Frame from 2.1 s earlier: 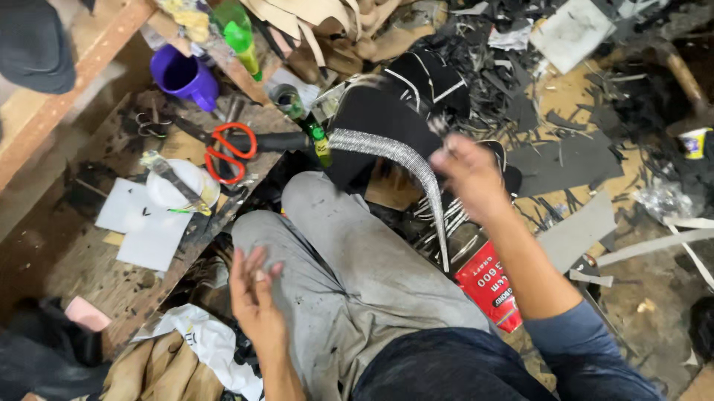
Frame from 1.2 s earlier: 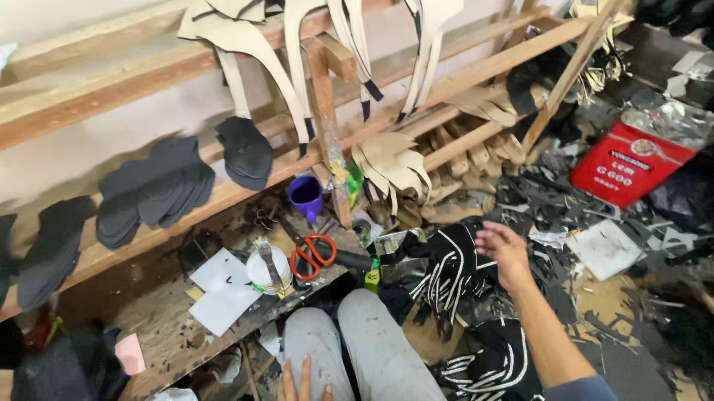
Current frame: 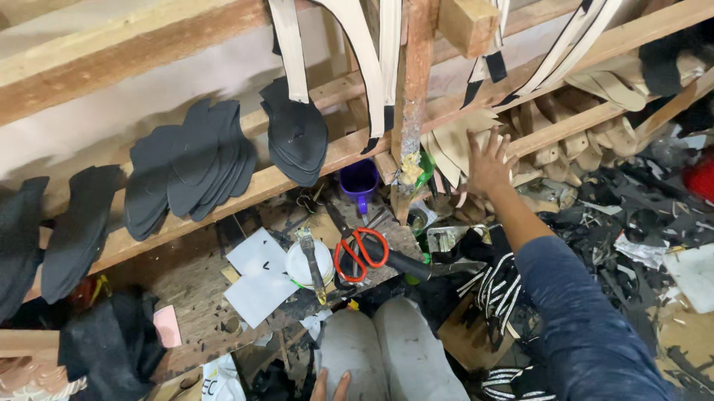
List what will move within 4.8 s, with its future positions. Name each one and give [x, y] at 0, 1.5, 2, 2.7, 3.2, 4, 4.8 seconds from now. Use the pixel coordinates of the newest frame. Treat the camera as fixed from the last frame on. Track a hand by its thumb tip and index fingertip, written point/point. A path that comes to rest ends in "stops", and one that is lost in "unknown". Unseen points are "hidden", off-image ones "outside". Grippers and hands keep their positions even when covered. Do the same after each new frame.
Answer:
black shoe upper with rhinestone trim: hidden [397, 371] [399, 368] [603, 240] [554, 285] hidden hidden
black shoe upper with rhinestone trim: hidden hidden hidden [427, 386] [427, 387] [597, 283] [542, 270]
black shoe upper with rhinestone trim: hidden hidden hidden [365, 371] [364, 373] [390, 386] [391, 385]
left hand: [356, 387]/[342, 365] outside/[314, 380] outside/[361, 379] outside/[369, 386] outside/[375, 389] outside/[380, 393] outside/[328, 374]
right hand: [456, 191]/[467, 126] outside [437, 380]/[445, 350] [631, 287]/[636, 277] [508, 358]/[487, 348] [660, 353]/[653, 341] [522, 389]/[513, 375]

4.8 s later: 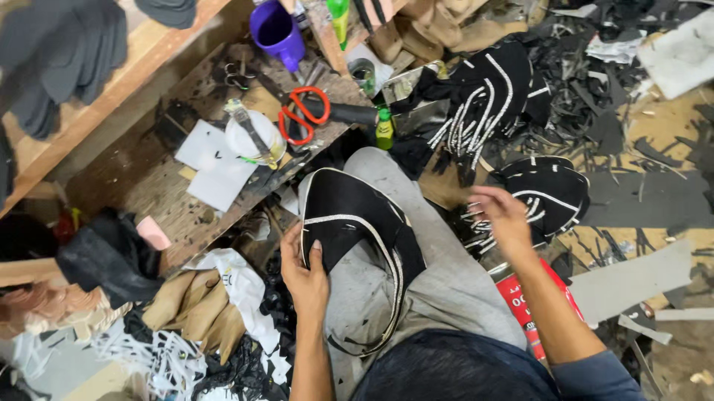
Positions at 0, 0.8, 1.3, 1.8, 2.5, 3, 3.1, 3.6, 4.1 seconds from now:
black shoe upper with rhinestone trim: [351, 212] [429, 144] [548, 189] [536, 196] stops
black shoe upper with rhinestone trim: hidden [370, 223] [374, 225] [370, 215] [385, 211] [366, 214] [352, 217] [333, 216] [336, 213]
left hand: [315, 242]/[299, 224] [334, 247]/[321, 226] [317, 254]/[305, 238] [329, 253]/[316, 233] [323, 248]/[310, 228] [330, 250]/[305, 215] [321, 247]/[299, 215] [294, 248]/[274, 218] [283, 248]/[272, 217]
right hand: [482, 195]/[475, 187] [460, 186]/[462, 166] [568, 197]/[584, 188] [407, 225]/[409, 214] [428, 225]/[421, 198] [413, 222]/[401, 193] [398, 225]/[386, 191] [373, 230]/[367, 183] [375, 229]/[369, 183]

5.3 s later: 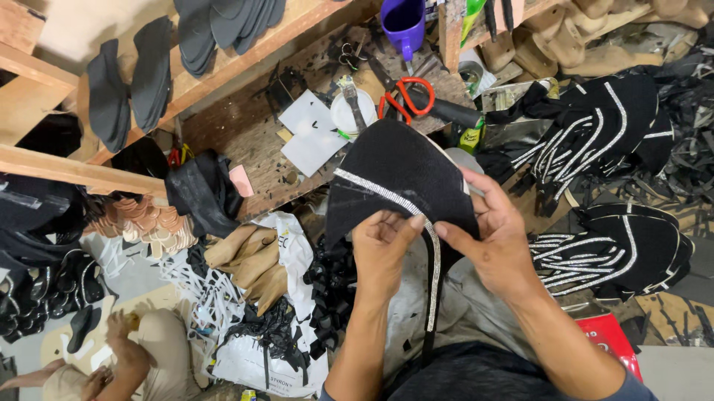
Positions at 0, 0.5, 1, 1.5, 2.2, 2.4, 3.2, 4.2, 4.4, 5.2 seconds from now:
left hand: [419, 219]/[412, 213] [415, 215]/[412, 208] [421, 218]/[417, 210] [424, 220]/[421, 213] [424, 219]/[422, 212] [421, 220]/[421, 212] [374, 203]/[380, 200] [378, 208]/[410, 214] [417, 217]/[420, 213] [414, 217]/[414, 214]
right hand: [439, 227]/[453, 168] [439, 238]/[449, 170] [441, 230]/[450, 173] [444, 231]/[451, 174] [445, 229]/[455, 173] [445, 228]/[455, 177] [442, 229]/[440, 198] [450, 217]/[444, 189] [453, 216]/[446, 189] [443, 230]/[441, 198]

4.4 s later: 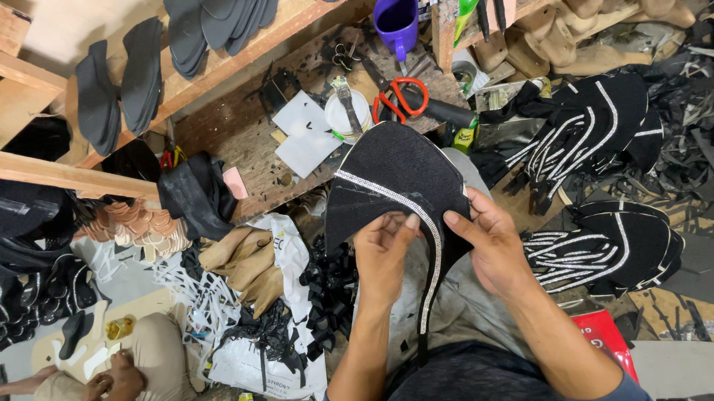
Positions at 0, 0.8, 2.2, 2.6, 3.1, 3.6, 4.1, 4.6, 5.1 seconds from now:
black shoe upper with rhinestone trim: [399, 183] [395, 183] [393, 185] [358, 187] [350, 186] [356, 186] [369, 188] [364, 182] [349, 200]
left hand: [412, 219]/[415, 214] [409, 219]/[409, 216] [414, 224]/[404, 209] [398, 222]/[394, 219] [395, 222]/[395, 218] [389, 220]/[389, 214] [388, 221]/[384, 222] [398, 225]/[373, 230] [360, 221]/[360, 221]
right hand: [448, 217]/[441, 190] [437, 232]/[436, 200] [451, 213]/[454, 189] [421, 223]/[421, 205] [418, 220]/[418, 211] [413, 218]/[413, 211] [439, 196]/[438, 187] [428, 212]/[423, 202] [421, 220]/[419, 199]

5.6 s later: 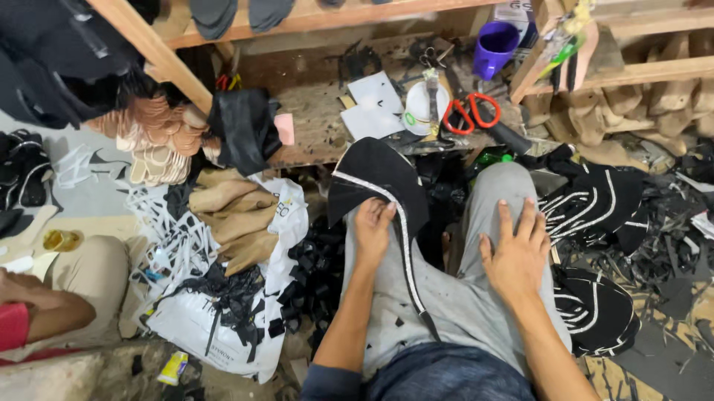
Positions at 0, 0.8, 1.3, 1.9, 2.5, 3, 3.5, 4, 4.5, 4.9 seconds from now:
black shoe upper with rhinestone trim: [379, 182] [392, 183] [402, 185] [406, 182] [405, 182] [407, 180] [409, 178] [380, 189] [380, 185] [433, 186]
left hand: [395, 204]/[389, 200] [406, 205]/[404, 198] [414, 206]/[412, 202] [421, 208]/[414, 202] [418, 207]/[411, 197] [418, 206]/[412, 194] [417, 202]/[411, 188] [375, 201]/[372, 194] [379, 203]/[374, 195] [430, 211]/[429, 201]
right hand: [482, 237]/[504, 202] [476, 259]/[497, 219] [478, 257]/[496, 220] [484, 226]/[518, 179] [489, 221]/[523, 177] [487, 220]/[521, 177] [488, 220]/[522, 176] [485, 221]/[519, 177] [487, 228]/[521, 185] [475, 225]/[496, 182]

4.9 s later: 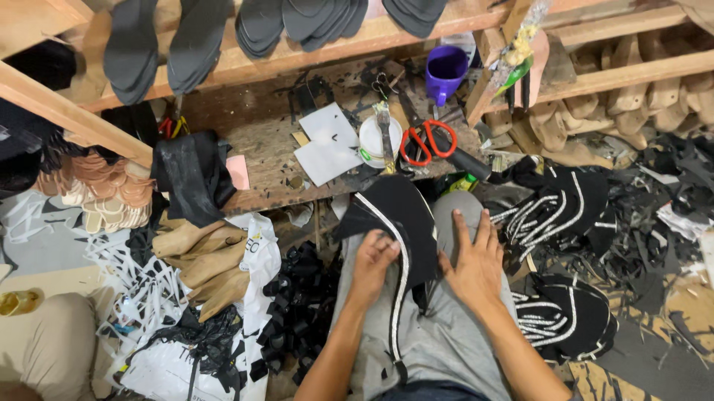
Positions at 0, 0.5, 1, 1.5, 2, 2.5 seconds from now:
black shoe upper with rhinestone trim: [396, 219] [448, 253] [447, 253] [429, 218] [476, 302] [464, 279]
left hand: [396, 246]/[394, 236] [438, 276]/[438, 265] [437, 275]/[436, 265] [411, 255]/[411, 239] [447, 332]/[449, 302] [442, 308]/[440, 283]
right hand: [442, 256]/[459, 211] [448, 254]/[464, 219] [448, 252]/[464, 219] [443, 248]/[469, 210] [439, 246]/[469, 209] [451, 241]/[463, 210]

